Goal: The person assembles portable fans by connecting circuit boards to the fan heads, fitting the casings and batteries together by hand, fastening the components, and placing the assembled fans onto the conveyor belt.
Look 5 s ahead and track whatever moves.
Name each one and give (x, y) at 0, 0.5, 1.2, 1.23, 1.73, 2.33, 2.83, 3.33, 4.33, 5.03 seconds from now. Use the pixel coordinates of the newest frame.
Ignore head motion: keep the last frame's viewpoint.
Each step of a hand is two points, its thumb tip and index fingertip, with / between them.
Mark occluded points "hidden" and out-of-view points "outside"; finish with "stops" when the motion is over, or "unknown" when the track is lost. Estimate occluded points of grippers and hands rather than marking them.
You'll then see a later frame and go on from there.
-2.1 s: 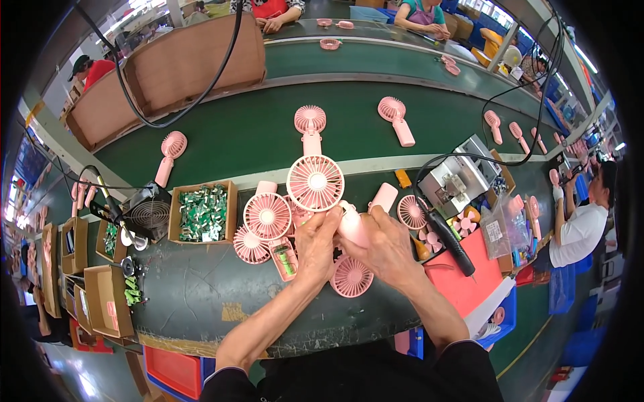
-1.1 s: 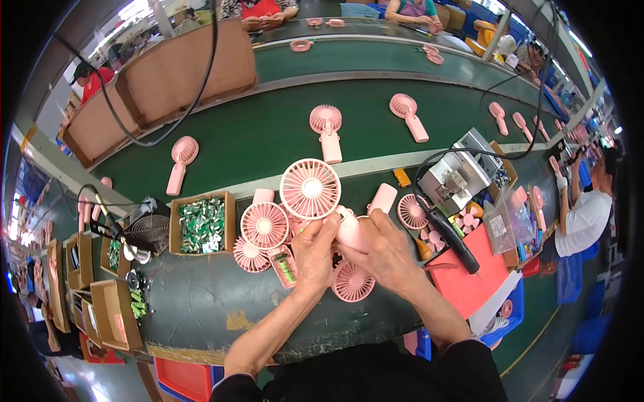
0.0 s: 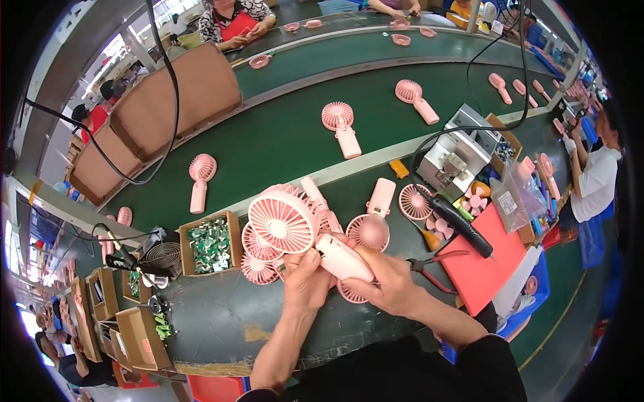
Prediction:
pink handheld fan: (307, 238) (331, 243) (361, 233) (359, 232) (367, 237) (366, 234) (294, 243) (298, 261) (386, 202) (397, 207)
black electric screwdriver: (462, 226) (462, 226) (462, 226) (462, 226) (462, 226) (462, 226) (462, 226) (458, 197) (485, 128) (472, 163)
left hand: (314, 254)/(333, 233) (333, 259)/(340, 245) (363, 264)/(366, 249) (359, 263)/(364, 246) (374, 273)/(378, 261) (377, 277)/(375, 259) (319, 271)/(316, 256) (315, 292)/(310, 277) (398, 227)/(393, 218) (405, 236)/(401, 223)
right hand: (345, 283)/(355, 246) (339, 282)/(349, 250) (355, 285)/(345, 270) (356, 288)/(344, 276) (363, 296)/(355, 283) (361, 289)/(355, 270) (425, 245)/(439, 214) (456, 216)/(464, 188) (474, 121)/(476, 107) (517, 192)/(475, 126)

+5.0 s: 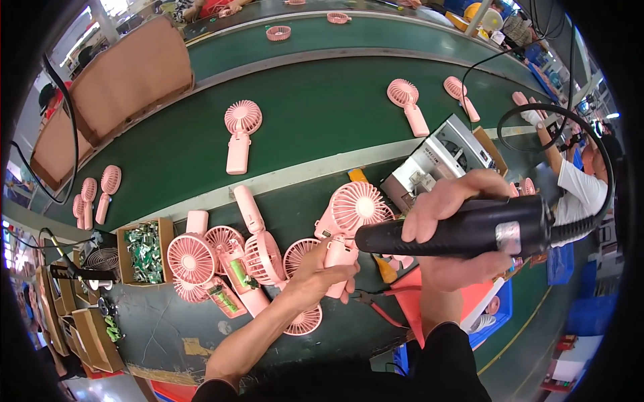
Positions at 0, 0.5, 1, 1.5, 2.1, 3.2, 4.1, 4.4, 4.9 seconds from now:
pink handheld fan: (350, 231) (350, 231) (352, 230) (365, 227) (337, 227) (333, 226) (292, 270) (308, 267) (310, 200)
black electric screwdriver: (458, 229) (442, 234) (423, 245) (426, 248) (503, 181) (453, 221) (400, 216) (462, 216) (517, 222)
left hand: (355, 269)/(352, 248) (353, 272)/(351, 241) (355, 273)/(355, 256) (367, 274)/(359, 244) (347, 267)/(343, 250) (346, 262)/(344, 248) (332, 264)/(335, 246) (326, 249)/(327, 238) (327, 255)/(303, 224)
right hand: (510, 299)/(476, 169) (474, 277)/(446, 169) (437, 300)/(425, 200) (447, 302)/(443, 212) (505, 157)/(508, 142) (472, 242)/(453, 168) (352, 250)/(390, 194) (415, 247)/(444, 191) (548, 226)/(520, 168)

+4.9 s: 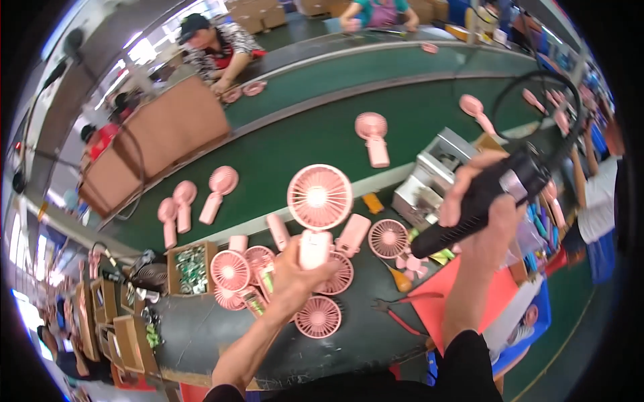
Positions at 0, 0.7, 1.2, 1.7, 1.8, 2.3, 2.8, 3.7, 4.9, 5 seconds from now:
pink handheld fan: (318, 218) (323, 224) (289, 203) (300, 162) (301, 160) (391, 119) stops
black electric screwdriver: (481, 204) (439, 199) (392, 231) (436, 267) stops
pink handheld fan: (552, 201) (552, 201) (552, 201) (552, 201) (552, 201) (552, 201) (552, 201) (545, 198) (344, 310) (338, 318)
round pink fan grille: hidden hidden hidden (551, 188) (551, 188) (551, 188) (551, 188) (541, 188) (362, 278) (357, 288)
left hand: (335, 263)/(317, 239) (303, 261)/(307, 252) (280, 215)/(292, 224) (305, 172)/(307, 172) (302, 173)/(304, 172) (367, 231)/(373, 215) (441, 344)/(448, 337) (438, 352)/(442, 338) (311, 290)/(328, 261) (312, 295)/(328, 268)
right hand: (503, 197)/(474, 155) (426, 196)/(419, 163) (386, 250)/(406, 229) (416, 264)/(427, 240) (416, 265)/(425, 242) (452, 285)/(461, 270) (563, 225)/(568, 225) (546, 210)/(546, 209) (363, 344)/(374, 324) (358, 350)/(368, 326)

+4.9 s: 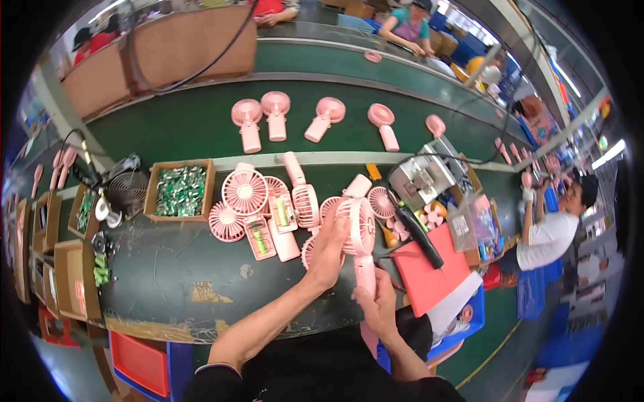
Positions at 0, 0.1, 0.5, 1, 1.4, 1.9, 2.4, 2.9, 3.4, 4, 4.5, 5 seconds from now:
pink handheld fan: (359, 246) (351, 253) (356, 279) (374, 265) (398, 257) (394, 259) (390, 247) (398, 253) (351, 297) (352, 312) (335, 312) (330, 309)
round pink fan grille: (367, 226) (362, 234) (368, 284) (381, 269) (405, 263) (401, 265) (397, 252) (406, 259) (483, 305) hidden hidden hidden
left hand: (340, 219)/(347, 203) (340, 225)/(348, 208) (382, 310)/(383, 249) (407, 293)/(422, 246) (429, 280)/(441, 243) (425, 277)/(440, 243) (423, 268)/(434, 234) (430, 273)/(441, 240) (384, 253)/(390, 266) (362, 265)/(379, 281) (337, 262)/(360, 276) (328, 257)/(352, 270)
right hand: (359, 289)/(369, 271) (355, 294)/(366, 271) (404, 283)/(387, 250) (420, 258)/(401, 236) (439, 258)/(428, 240) (435, 253)/(423, 238) (430, 242)/(419, 232) (434, 251)/(422, 235) (494, 308)/(491, 304) (479, 287)/(486, 283) (376, 211)/(380, 193) (376, 220)/(374, 192)

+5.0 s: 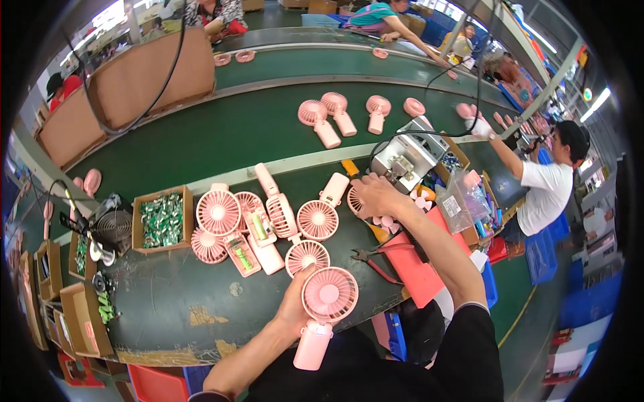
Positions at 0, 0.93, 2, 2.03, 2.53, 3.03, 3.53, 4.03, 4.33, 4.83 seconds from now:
pink handheld fan: (324, 315) (329, 294) (323, 332) (323, 332) (329, 305) (346, 281) (344, 277) (338, 260) (325, 246) (337, 229)
round pink fan grille: (361, 199) (341, 271) (344, 321) (343, 321) (346, 288) (353, 267) (350, 259) (342, 237) (322, 225) (332, 213)
left hand: (312, 263)/(339, 273) (318, 244)/(337, 252) (339, 279)/(346, 297) (339, 281)/(345, 299) (300, 253)/(326, 257) (325, 242)/(343, 235) (328, 239)/(343, 231) (306, 214)/(334, 213) (286, 203)/(325, 198) (286, 260)/(290, 246)
right hand: (363, 215)/(357, 186) (358, 295)/(335, 251) (343, 346)/(322, 321) (342, 346)/(320, 323) (329, 316)/(324, 291) (327, 292)/(342, 247) (330, 275)/(349, 235) (358, 250)/(374, 214) (337, 283)/(323, 272) (339, 257)/(336, 247)

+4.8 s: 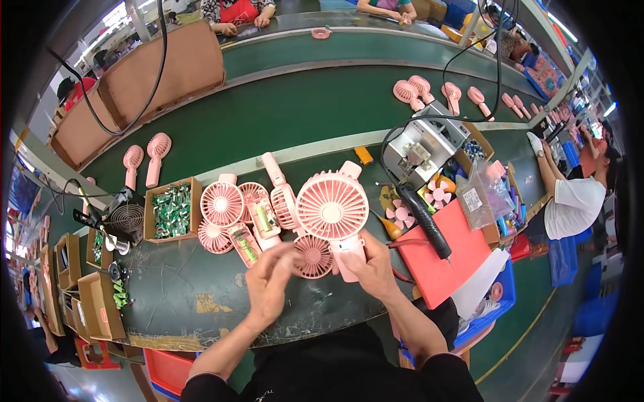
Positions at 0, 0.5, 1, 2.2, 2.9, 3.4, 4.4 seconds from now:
pink handheld fan: (338, 224) (334, 226) (332, 230) (367, 220) (329, 123) (320, 93) (320, 93)
round pink fan grille: (332, 207) (337, 206) (324, 206) (362, 197) (316, 112) (312, 83) (312, 83)
left hand: (286, 254)/(291, 240) (351, 267)/(342, 239) (345, 261)/(346, 241) (346, 299)/(345, 286) (355, 302)/(355, 293) (357, 304)/(357, 295) (319, 290)/(310, 266)
right hand: (341, 253)/(339, 242) (337, 263)/(353, 227) (334, 272)/(357, 235) (369, 257)/(362, 244) (334, 122)/(333, 135) (322, 136)/(323, 128) (325, 266)/(330, 246)

